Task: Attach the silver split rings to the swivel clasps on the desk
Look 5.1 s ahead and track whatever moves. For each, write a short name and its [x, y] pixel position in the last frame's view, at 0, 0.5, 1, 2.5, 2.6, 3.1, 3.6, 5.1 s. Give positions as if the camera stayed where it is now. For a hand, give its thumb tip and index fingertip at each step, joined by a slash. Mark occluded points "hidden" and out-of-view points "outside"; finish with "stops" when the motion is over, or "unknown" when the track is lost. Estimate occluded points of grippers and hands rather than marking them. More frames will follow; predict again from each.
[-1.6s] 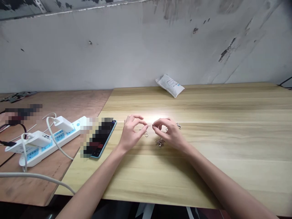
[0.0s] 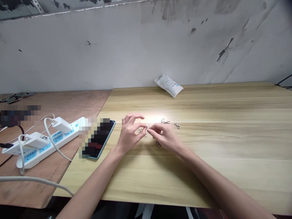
silver swivel clasp: [166, 122] [166, 122] [166, 122] [164, 124] [161, 124] [151, 131] [151, 133] hidden
left hand: [145, 127]/[147, 128] [143, 126]/[144, 128] [146, 129]/[146, 132] [139, 130]/[141, 131] [141, 130]/[142, 132] [148, 130]/[150, 130] [148, 131]/[150, 132] [145, 129]/[146, 130]
right hand: [149, 129]/[150, 135] [161, 115]/[155, 120] [152, 128]/[151, 130] [162, 123]/[162, 125] [162, 123]/[161, 125] [152, 129]/[152, 130] [152, 130]/[151, 132] [150, 130]/[146, 133]

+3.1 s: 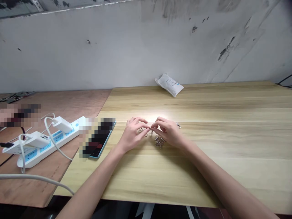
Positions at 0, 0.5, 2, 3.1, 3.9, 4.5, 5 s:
silver swivel clasp: hidden hidden [161, 120] [161, 120] [161, 120] [160, 122] [151, 124]
left hand: [149, 129]/[150, 130] [148, 130]/[151, 131] [146, 129]/[147, 130] [146, 129]/[147, 130] [140, 130]/[142, 131] [143, 130]/[145, 132] [150, 128]/[151, 128]
right hand: [153, 128]/[152, 130] [153, 129]/[151, 131] [150, 130]/[147, 132] [152, 130]/[147, 133] [160, 136]/[157, 136] [160, 123]/[161, 126] [153, 123]/[154, 126]

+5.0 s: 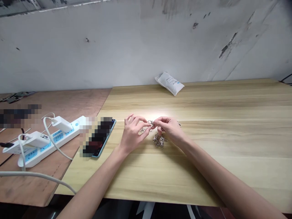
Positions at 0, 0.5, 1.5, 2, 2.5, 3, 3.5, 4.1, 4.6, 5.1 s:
silver swivel clasp: [151, 123] [150, 123] [149, 125] [149, 124] [149, 124] [149, 125] [150, 122] [145, 122] [150, 126] [155, 129]
left hand: [150, 127]/[151, 127] [148, 128]/[149, 128] [147, 127]/[148, 128] [147, 125]/[148, 126] [147, 126]/[148, 126] [146, 126]/[148, 127] [145, 125]/[146, 127] [141, 122]/[142, 124] [146, 126]/[147, 127] [143, 128]/[143, 130]
right hand: [153, 122]/[154, 125] [152, 125]/[150, 118] [150, 124]/[150, 125] [149, 124]/[150, 125] [150, 124]/[147, 125] [150, 123]/[145, 124] [152, 122]/[153, 116] [154, 126]/[152, 128] [152, 128]/[152, 131] [153, 128]/[152, 130]

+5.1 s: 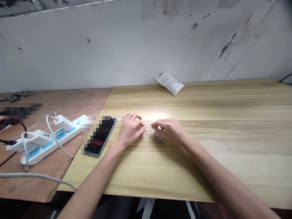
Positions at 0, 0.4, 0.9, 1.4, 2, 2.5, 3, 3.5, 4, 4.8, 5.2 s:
silver swivel clasp: hidden hidden [168, 127] [161, 115] [153, 122] [152, 123] [150, 125] [149, 128] [149, 127] [151, 125] [148, 125]
left hand: [143, 127]/[143, 128] [148, 130]/[151, 127] [149, 131]/[150, 131] [149, 126]/[151, 126] [147, 124]/[147, 125] [149, 125]/[149, 126] [150, 125]/[149, 127] [150, 128]/[149, 131] [148, 128]/[148, 131] [146, 127]/[148, 129] [146, 126]/[146, 127]
right hand: [153, 127]/[152, 129] [160, 121]/[161, 125] [173, 128]/[172, 129] [160, 117]/[159, 120] [153, 124]/[151, 120] [152, 124]/[151, 126] [152, 127]/[153, 130] [154, 130]/[150, 133] [152, 130]/[150, 132] [154, 125]/[153, 122] [150, 128]/[148, 124]

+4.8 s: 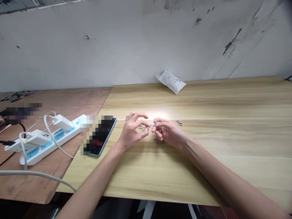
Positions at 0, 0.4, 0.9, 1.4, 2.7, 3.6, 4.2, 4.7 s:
right hand: [155, 125]/[154, 122] [151, 128]/[149, 124] [151, 128]/[149, 126] [152, 129]/[150, 130] [154, 123]/[152, 133] [154, 123]/[152, 125] [156, 124]/[153, 127] [155, 125]/[154, 128]

